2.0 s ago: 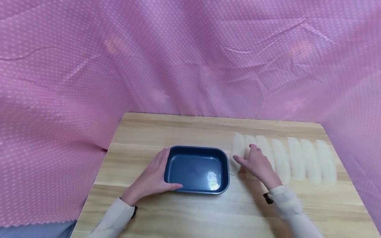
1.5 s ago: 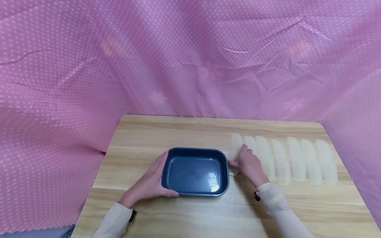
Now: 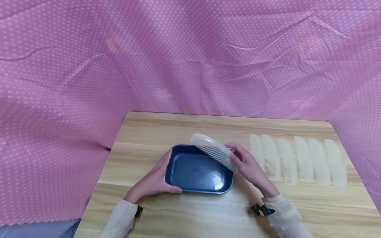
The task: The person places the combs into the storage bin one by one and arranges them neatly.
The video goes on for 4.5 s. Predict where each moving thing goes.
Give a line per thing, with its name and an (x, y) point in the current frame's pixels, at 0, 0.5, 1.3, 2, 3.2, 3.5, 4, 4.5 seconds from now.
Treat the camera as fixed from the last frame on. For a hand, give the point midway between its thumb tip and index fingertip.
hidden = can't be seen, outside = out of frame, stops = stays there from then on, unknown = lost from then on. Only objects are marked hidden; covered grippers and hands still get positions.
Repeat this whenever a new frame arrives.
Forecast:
cream plastic comb: (214, 151) (205, 162) (198, 177) stops
right hand: (224, 151) (214, 159) (205, 170) (204, 175) (222, 149) (235, 145) (251, 144) (254, 152)

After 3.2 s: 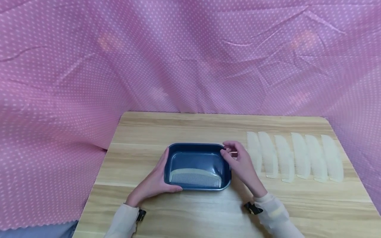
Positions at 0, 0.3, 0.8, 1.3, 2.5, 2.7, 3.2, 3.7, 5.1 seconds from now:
cream plastic comb: (254, 153) (254, 153) (254, 153) (254, 152) (247, 149) (245, 150) (240, 145) (225, 147) (195, 170)
right hand: (219, 147) (232, 143) (247, 142) (251, 150) (251, 147) (249, 147) (245, 143) (231, 145) (198, 162)

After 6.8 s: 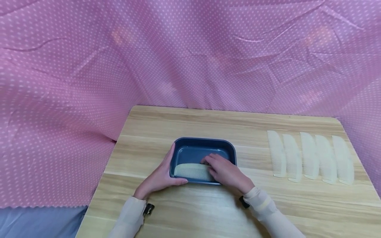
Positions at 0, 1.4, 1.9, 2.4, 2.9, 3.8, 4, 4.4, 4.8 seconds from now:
cream plastic comb: (277, 153) (277, 153) (277, 153) (277, 153) (277, 153) (274, 151) (273, 150) (271, 149) (268, 148)
right hand: (201, 166) (233, 145) (251, 141) (261, 145) (270, 148) (276, 152) (275, 152) (273, 151) (272, 149)

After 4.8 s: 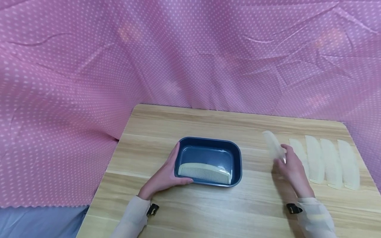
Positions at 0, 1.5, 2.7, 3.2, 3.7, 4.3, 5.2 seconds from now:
cream plastic comb: (276, 151) (254, 149) (224, 154) (214, 158) (207, 163) (205, 170) (204, 172)
right hand: (277, 152) (257, 146) (228, 149) (218, 153) (210, 158) (206, 162) (206, 167)

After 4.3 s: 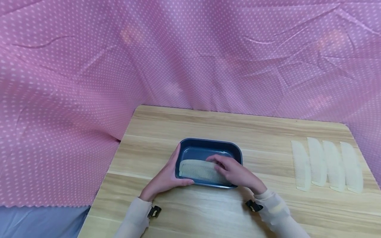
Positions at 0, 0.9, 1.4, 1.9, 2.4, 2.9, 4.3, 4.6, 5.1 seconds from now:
right hand: (207, 163) (207, 168) (206, 168) (212, 154) (220, 148) (228, 146) (257, 144) (265, 145) (274, 151)

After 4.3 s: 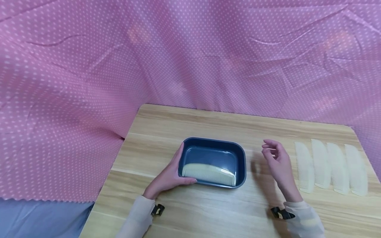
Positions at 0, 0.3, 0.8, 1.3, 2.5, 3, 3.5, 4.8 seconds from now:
cream plastic comb: (305, 167) (305, 167) (305, 167) (305, 167) (305, 167) (305, 165) (299, 164) (286, 162)
right hand: (261, 144) (269, 146) (278, 151) (282, 155) (295, 164) (300, 166) (299, 165) (290, 161)

